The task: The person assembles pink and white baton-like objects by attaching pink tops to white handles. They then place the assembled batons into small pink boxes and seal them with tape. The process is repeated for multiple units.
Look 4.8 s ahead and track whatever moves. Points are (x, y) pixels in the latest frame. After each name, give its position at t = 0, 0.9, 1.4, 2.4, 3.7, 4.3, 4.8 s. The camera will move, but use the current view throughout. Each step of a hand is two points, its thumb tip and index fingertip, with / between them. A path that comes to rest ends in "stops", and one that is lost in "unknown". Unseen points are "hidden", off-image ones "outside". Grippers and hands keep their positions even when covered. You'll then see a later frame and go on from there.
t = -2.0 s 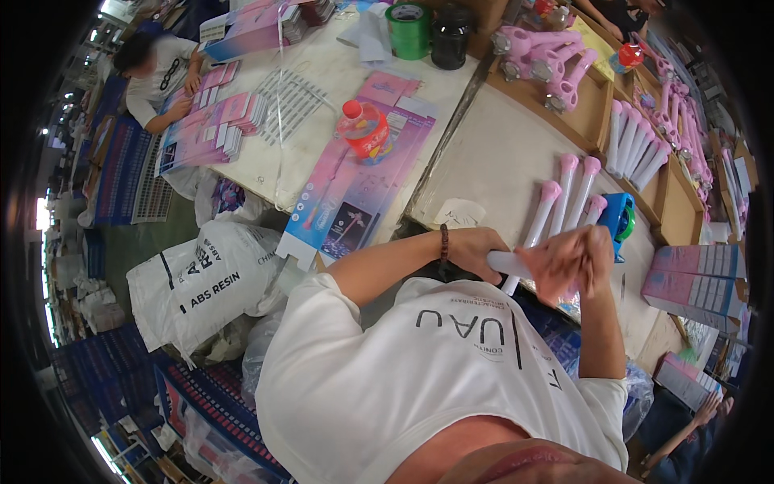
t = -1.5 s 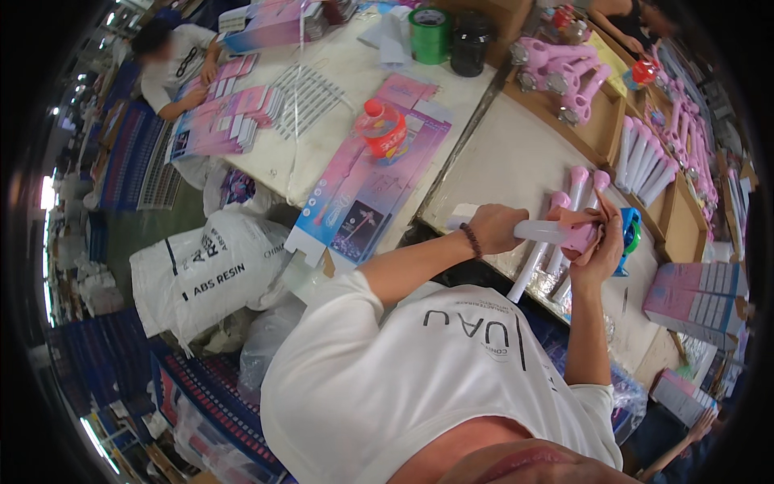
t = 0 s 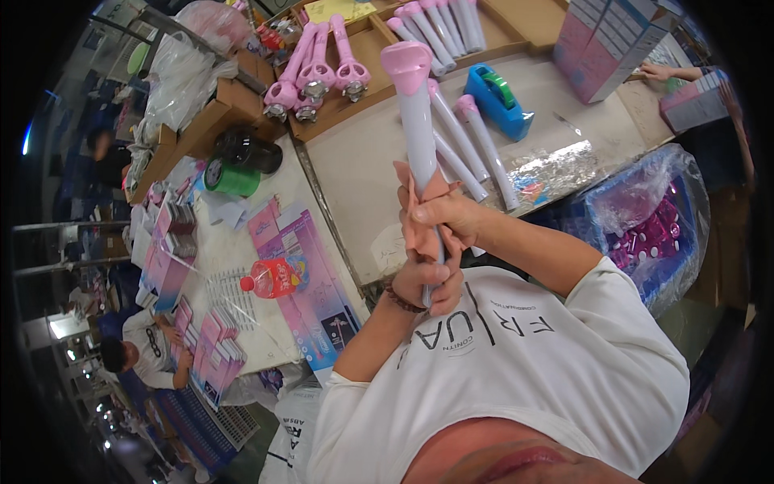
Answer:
white baton with pink top: (421, 163) (415, 160) (402, 180) (430, 198) hidden hidden hidden
white baton with pink top: (392, 240) (392, 240) (392, 240) (392, 240) (418, 197) (413, 241) (438, 291)
salmon-pink wiping cloth: (423, 215) (420, 194) (409, 210) (466, 201) (477, 98) (469, 205) (434, 247)
left hand: (440, 274)/(452, 246) (459, 263)/(452, 252) (445, 288)/(452, 255) (459, 185)/(452, 157) (431, 210)/(424, 208) (411, 248)/(401, 241) (441, 317)/(442, 303)
right hand: (415, 211)/(407, 213) (399, 197)/(409, 210) (394, 227)/(408, 241) (459, 202)/(459, 216) (475, 112)/(463, 119) (448, 158)/(448, 178) (444, 232)/(421, 250)

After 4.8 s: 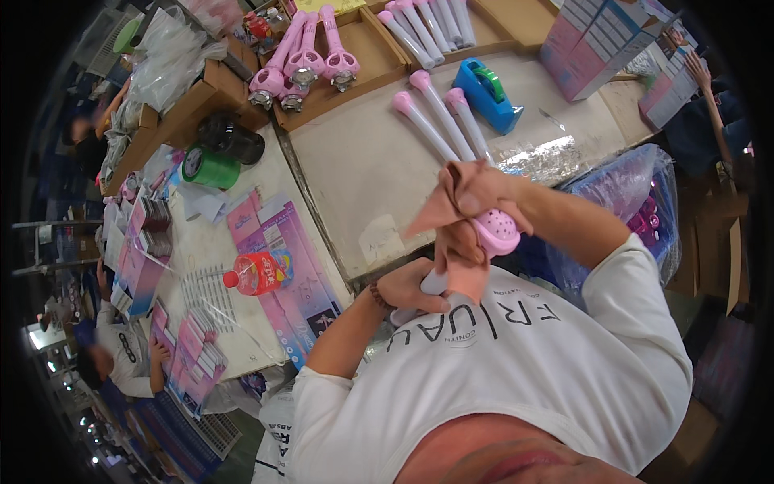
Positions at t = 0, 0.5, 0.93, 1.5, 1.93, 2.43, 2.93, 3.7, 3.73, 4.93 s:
white baton with pink top: (445, 276) (460, 190) (509, 179) (545, 212) (448, 179) (406, 205) (397, 203) (387, 195) (388, 195) (408, 161)
salmon-pink wiping cloth: (457, 224) (465, 140) (534, 158) (592, 184) (486, 204) (442, 228) (446, 249) (449, 260) (450, 260) (473, 175)
left hand: (443, 305)/(442, 291) (465, 235)/(451, 229) (519, 220)/(499, 218) (565, 289)/(554, 283) (487, 251)/(477, 246) (394, 217)/(395, 169) (399, 199)/(423, 173) (359, 178)/(389, 165) (359, 177)/(387, 166) (457, 146)/(453, 140)
right hand: (470, 207)/(441, 228) (523, 89)/(476, 107) (532, 147)/(517, 159) (599, 145)/(573, 144) (469, 191)/(471, 198) (422, 234)/(423, 227) (415, 236)/(411, 242) (440, 252)/(398, 252) (440, 252)/(400, 247) (463, 170)/(463, 181)

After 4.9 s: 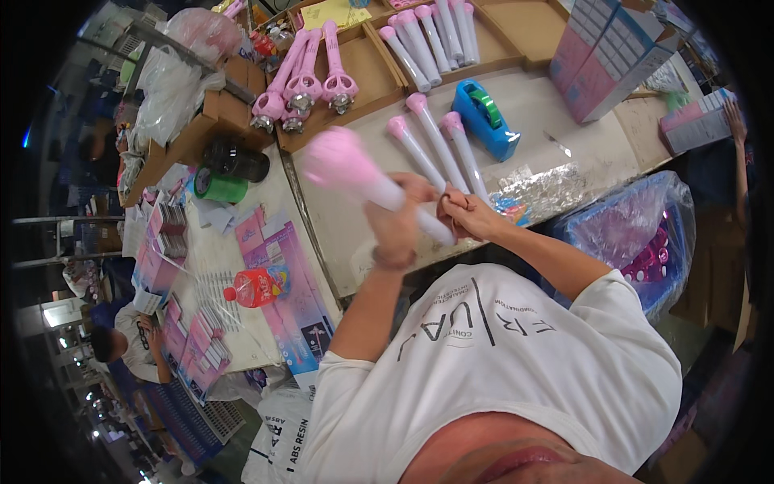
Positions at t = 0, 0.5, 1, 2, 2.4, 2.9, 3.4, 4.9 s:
white baton with pink top: (389, 196) (451, 58) (446, 32) stops
white baton with pink top: (420, 157) (420, 157) (411, 171) (395, 245) (392, 233) (393, 210) (397, 190) (345, 208)
salmon-pink wiping cloth: (453, 212) (478, 74) (477, 96) (380, 170) (374, 152) (392, 131) (398, 116) (385, 231)
left hand: (424, 192)/(423, 184) (426, 170)/(400, 170) (426, 178)/(421, 177) (434, 267)/(427, 268) (427, 254)/(419, 247) (420, 256)/(415, 256) (425, 252)/(419, 251) (303, 212)/(336, 159)
right hand: (443, 207)/(443, 217) (469, 73)/(472, 80) (476, 79)/(462, 81) (389, 178)/(373, 181) (379, 134)/(364, 150) (394, 75)/(369, 110) (385, 70)/(378, 87) (362, 227)/(367, 231)

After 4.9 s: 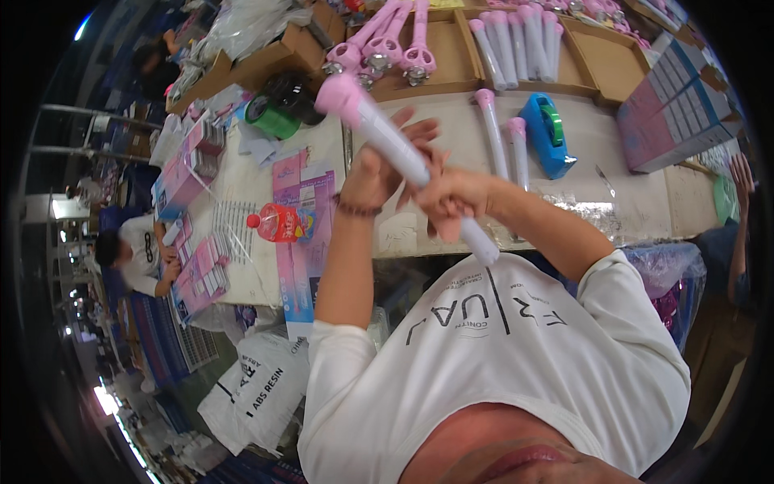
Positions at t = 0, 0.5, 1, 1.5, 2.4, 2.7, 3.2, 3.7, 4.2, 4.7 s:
white baton with pink top: (411, 163) (375, 159) (403, 178) (414, 152) (524, 42) stops
white baton with pink top: (493, 136) (493, 136) (493, 136) (493, 136) (493, 136) (497, 141) (446, 161) (383, 261) (403, 253) (446, 300)
salmon-pink wiping cloth: (438, 200) (467, 192) (492, 190) (518, 173) (570, 101) (575, 138) (532, 121) (482, 210) (529, 205) (523, 275)
left hand: (369, 155)/(411, 119) (309, 121)/(332, 126) (357, 140)/(365, 140) (340, 113)/(359, 123) (481, 183)/(473, 182) (506, 176)/(492, 171) (458, 199)/(455, 183) (433, 280)/(427, 277) (413, 254)/(416, 241) (457, 282)/(452, 273)
right hand: (418, 189)/(419, 195) (449, 183)/(441, 178) (481, 164)/(477, 174) (521, 152)/(511, 166) (570, 85)/(566, 99) (583, 122)/(569, 126) (552, 98)/(519, 93) (474, 230)/(432, 193) (522, 186)/(510, 186) (525, 270)/(519, 263)

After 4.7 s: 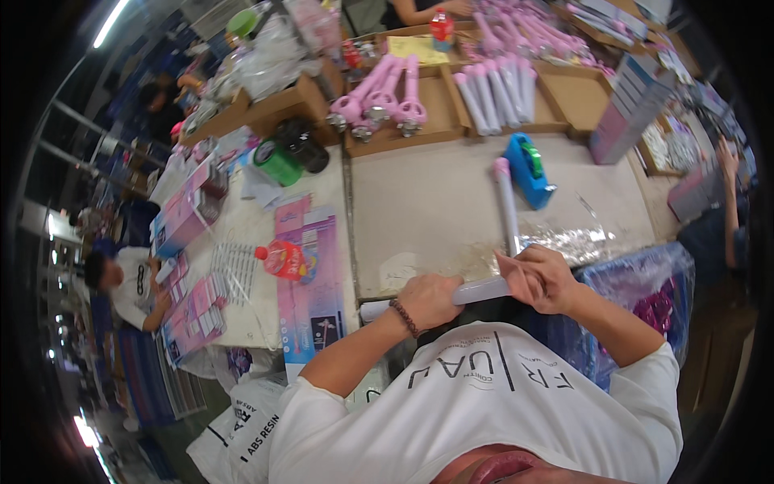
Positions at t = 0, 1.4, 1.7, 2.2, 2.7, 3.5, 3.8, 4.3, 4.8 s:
white baton with pink top: (460, 294) (570, 389) (501, 352) (441, 350) (425, 334) (424, 327) (399, 327) (387, 317) (393, 315)
salmon-pink wiping cloth: (522, 277) (596, 284) (554, 269) (467, 302) (437, 304) (433, 296) (414, 286) (399, 278) (410, 275)
left hand: (461, 302)/(455, 296) (520, 364)/(528, 340) (496, 328)/(488, 314) (450, 352)/(449, 336) (425, 363)/(418, 350) (412, 338)/(402, 321) (363, 285)/(372, 256) (377, 262)/(375, 243) (358, 262)/(359, 251)
right hand: (523, 270)/(517, 268) (633, 267)/(573, 279) (589, 273)/(513, 231) (437, 283)/(432, 292) (413, 295)/(403, 285) (404, 291)/(398, 289) (375, 297)/(382, 290) (364, 304)/(375, 252) (371, 295)/(386, 246)

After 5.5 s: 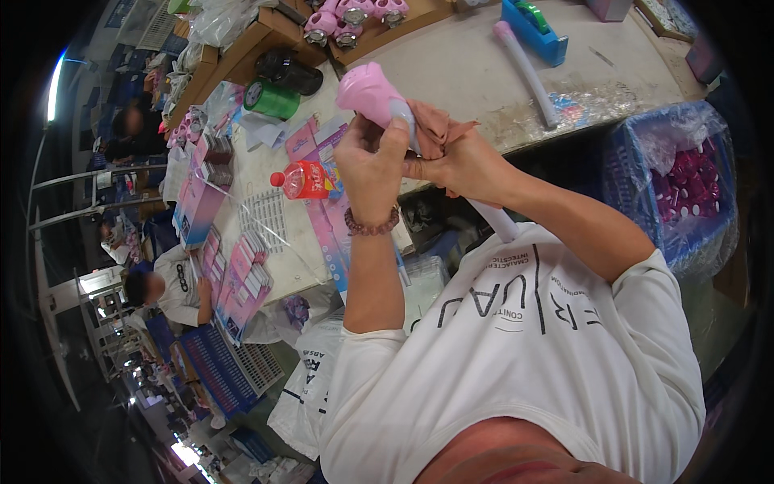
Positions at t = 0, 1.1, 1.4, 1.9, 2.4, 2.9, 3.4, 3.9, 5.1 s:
white baton with pink top: (432, 157) (449, 130) (467, 135) (430, 110) (425, 123) (449, 129) (465, 114) (464, 130) (485, 151)
salmon-pink wiping cloth: (435, 131) (462, 103) (465, 91) (445, 107) (467, 82) (464, 79) (475, 92) (483, 136) (517, 98)
left hand: (396, 119)/(393, 108) (442, 174)/(447, 160) (491, 226)/(491, 220) (474, 182)/(469, 185) (460, 213)/(458, 213) (488, 211)/(482, 213) (487, 188)/(472, 183) (486, 205)/(473, 200) (526, 262)/(521, 255)
right hand: (399, 170)/(396, 107) (421, 99)/(421, 100) (465, 39)/(418, 63) (430, 114)/(450, 115) (473, 59)/(452, 66) (473, 28)/(441, 53) (448, 49)/(450, 93) (449, 86)/(459, 105) (517, 70)/(483, 79)

